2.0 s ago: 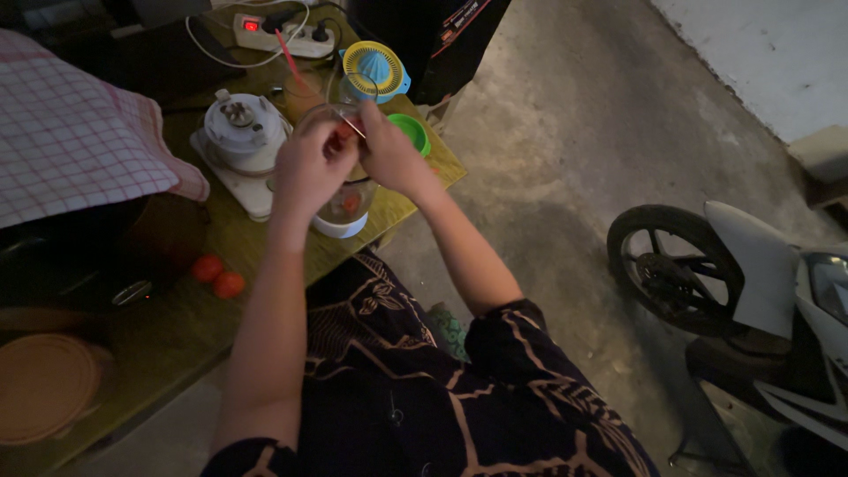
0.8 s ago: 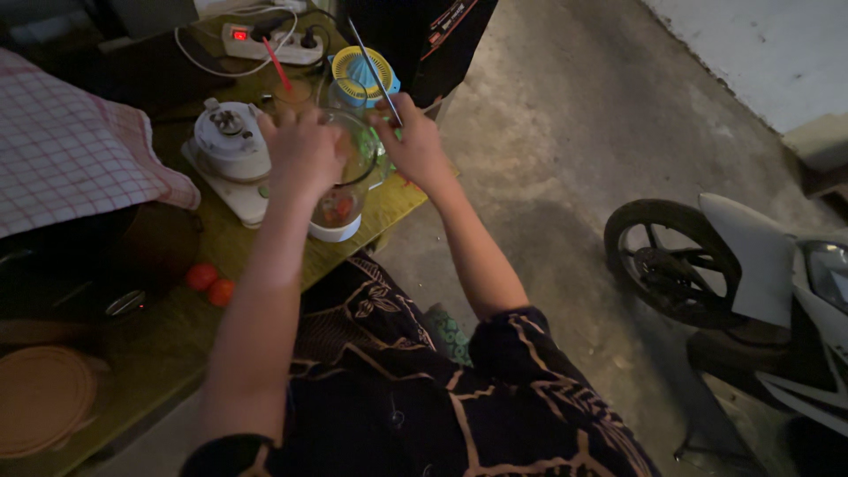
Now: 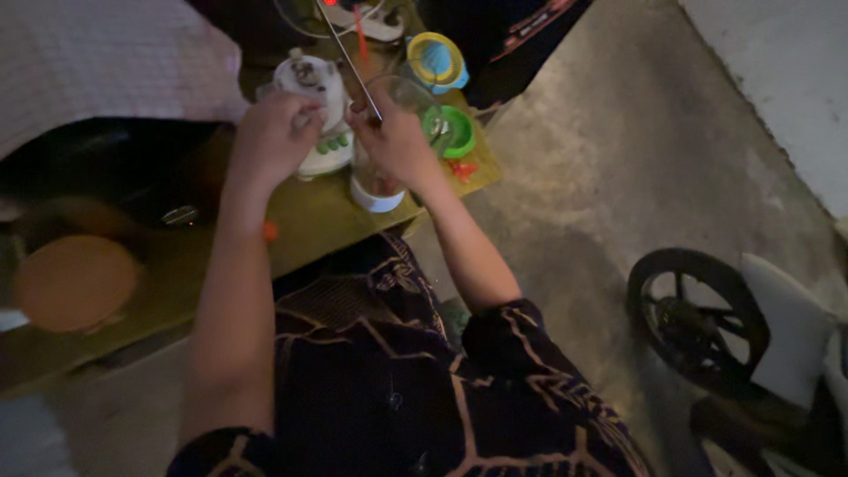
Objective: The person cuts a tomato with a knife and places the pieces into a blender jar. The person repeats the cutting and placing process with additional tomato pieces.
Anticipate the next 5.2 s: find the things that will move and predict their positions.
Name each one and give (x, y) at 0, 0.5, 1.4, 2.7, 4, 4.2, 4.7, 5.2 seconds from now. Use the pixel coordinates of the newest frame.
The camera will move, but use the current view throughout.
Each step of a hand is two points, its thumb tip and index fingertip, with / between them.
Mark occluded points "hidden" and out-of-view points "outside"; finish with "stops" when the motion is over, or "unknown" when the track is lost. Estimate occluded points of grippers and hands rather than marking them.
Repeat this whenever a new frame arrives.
kitchen knife: (358, 77) (313, 110) (322, 130) (382, 122) (547, 161) (548, 160) (523, 145) (518, 144)
red tomato: hidden hidden hidden (316, 116) (527, 123) (524, 119) (528, 116) (533, 114)
left hand: (324, 116)/(318, 103) (267, 199)/(270, 214) (269, 202)/(264, 195) (338, 137)/(292, 101) (507, 136)/(506, 116) (505, 134)/(504, 115) (510, 135)/(505, 110) (513, 134)/(509, 106)
right hand: (350, 118)/(360, 105) (310, 144)/(318, 131) (325, 160)/(331, 144) (368, 151)/(369, 131) (543, 163)/(530, 152) (546, 163)/(531, 144) (508, 169)/(537, 137) (502, 169)/(538, 131)

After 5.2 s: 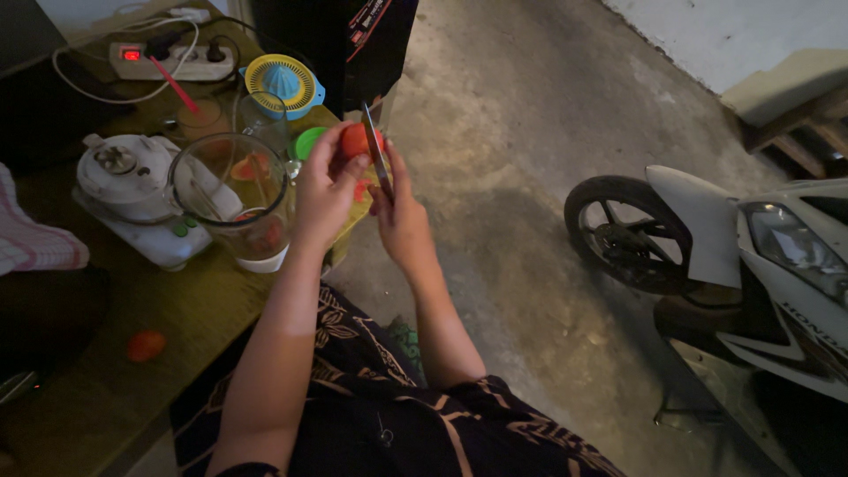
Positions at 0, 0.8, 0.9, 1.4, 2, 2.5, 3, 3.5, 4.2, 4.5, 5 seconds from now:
kitchen knife: (379, 162) (374, 162) (373, 158) (374, 148) (364, 159) (369, 141) (373, 144) (366, 143) (349, 141) (349, 139) (360, 158)
red tomato: (362, 143) (363, 148) (363, 147) (367, 154) (357, 151) (367, 158) (371, 153) (363, 156) (351, 156) (353, 160) (340, 164)
left hand: (366, 156)/(352, 126) (366, 160)/(355, 127) (367, 161)/(355, 127) (370, 167)/(356, 130) (360, 162)/(346, 130) (378, 176)/(346, 134) (374, 165)/(353, 143) (369, 169)/(344, 140) (354, 162)/(335, 143) (360, 171)/(335, 150) (318, 166)/(323, 154)
right hand: (374, 192)/(393, 143) (372, 193)/(394, 147) (372, 191)/(393, 147) (371, 176)/(393, 143) (366, 195)/(387, 144) (360, 180)/(387, 141) (374, 176)/(395, 135) (371, 193)/(390, 140) (362, 185)/(376, 131) (357, 173)/(375, 137) (345, 190)/(361, 150)

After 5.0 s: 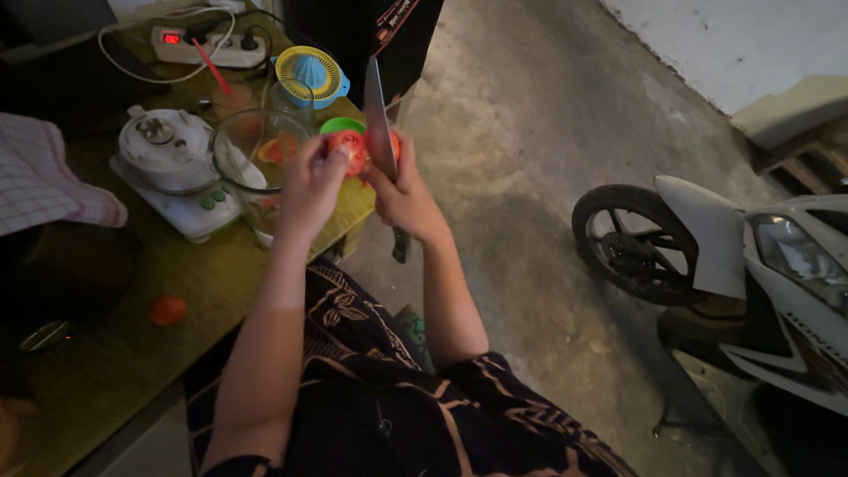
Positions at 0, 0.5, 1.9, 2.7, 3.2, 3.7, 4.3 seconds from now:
kitchen knife: (383, 146) (356, 145) (393, 149) (441, 184) (437, 193) (436, 193) (442, 170)
red tomato: (364, 150) (361, 149) (399, 145) (426, 186) (419, 197) (409, 198) (406, 155)
cut tomato half: (346, 152) (341, 153) (363, 169) (360, 198) (352, 193) (342, 188) (342, 188)
left hand: (344, 149)/(349, 140) (334, 140)/(347, 141) (364, 156)/(363, 156) (353, 214)/(354, 202) (343, 208)/(341, 200) (385, 194)/(378, 189) (408, 162)/(401, 146)
right hand: (367, 175)/(384, 138) (358, 176)/(381, 126) (383, 151)/(397, 129) (419, 184)/(425, 181) (409, 197)/(421, 192) (408, 193)/(414, 194) (420, 156)/(412, 154)

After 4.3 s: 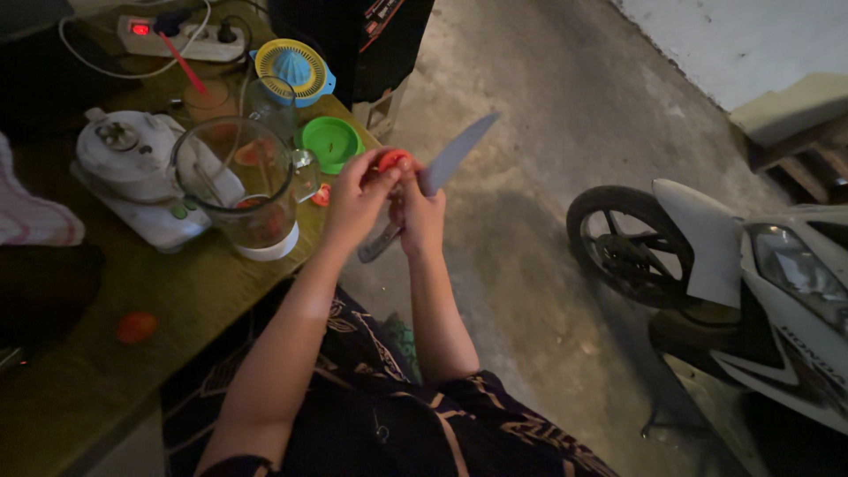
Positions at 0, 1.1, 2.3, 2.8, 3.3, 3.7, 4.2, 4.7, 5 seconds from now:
kitchen knife: (431, 179) (419, 184) (372, 172) (368, 166) (365, 163) (364, 160) (363, 152) (361, 140) (366, 157)
red tomato: (394, 163) (356, 147) (357, 152) (355, 152) (358, 150) (362, 151) (364, 159) (362, 167) (362, 171)
left hand: (394, 172)/(388, 154) (359, 150)/(364, 145) (351, 149)/(356, 148) (347, 146)/(353, 144) (346, 144)/(356, 145) (349, 145)/(356, 143) (354, 151)/(359, 146) (357, 157)/(366, 156) (344, 153)/(360, 153)
right hand: (408, 164)/(400, 162) (428, 168)/(406, 171) (378, 198)/(381, 154) (373, 196)/(377, 153) (371, 190)/(378, 151) (374, 187)/(380, 147) (368, 185)/(381, 147) (372, 182)/(385, 148) (373, 184)/(379, 150)

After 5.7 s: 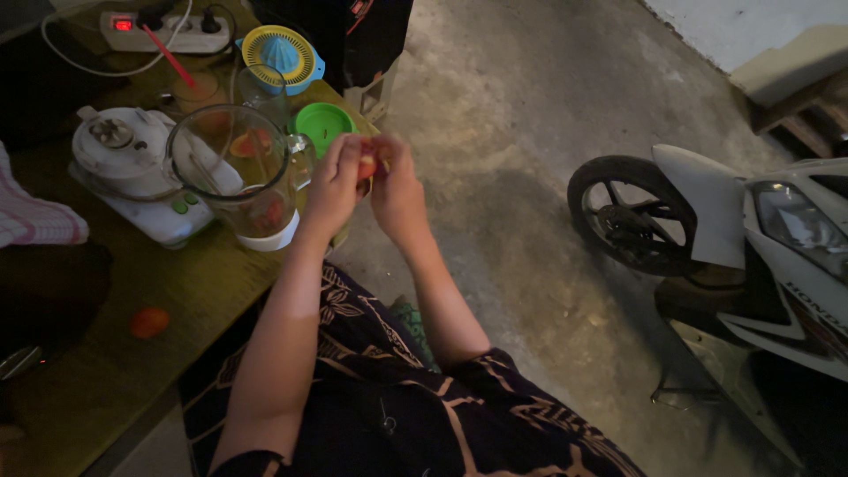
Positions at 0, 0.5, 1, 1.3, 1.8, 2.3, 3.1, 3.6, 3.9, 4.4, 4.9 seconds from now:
kitchen knife: (367, 117) (376, 103) (369, 106) (380, 136) (381, 134) (381, 117) (378, 114) (358, 147) stops
left hand: (352, 141)/(366, 146) (385, 171)/(374, 152) (383, 161)/(372, 139) (377, 154)/(373, 144) (381, 163)/(375, 141) (382, 169)/(376, 144) (384, 166)/(372, 141) (362, 154)/(362, 154) (361, 155)/(363, 148) stops
right hand: (380, 166)/(382, 139) (389, 165)/(397, 141) (386, 169)/(398, 143) (391, 172)/(393, 135) (389, 168)/(397, 134) (392, 165)/(398, 136) (384, 158)/(402, 142) (375, 176)/(375, 135) stops

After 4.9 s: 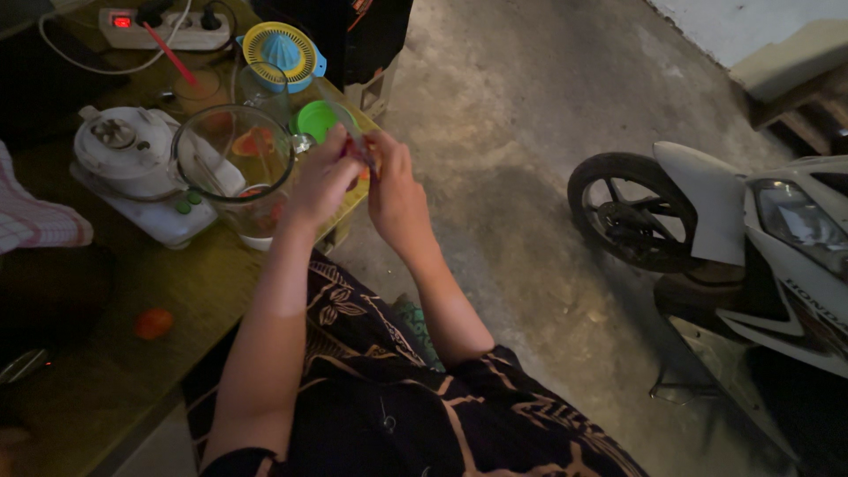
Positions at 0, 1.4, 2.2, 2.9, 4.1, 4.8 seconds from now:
left hand: (356, 157)/(354, 156) (360, 169)/(352, 140) stops
right hand: (375, 173)/(374, 137) (367, 183)/(376, 145) (360, 178)/(374, 148) (363, 182)/(368, 145) (366, 169)/(382, 142) (358, 179)/(374, 142)

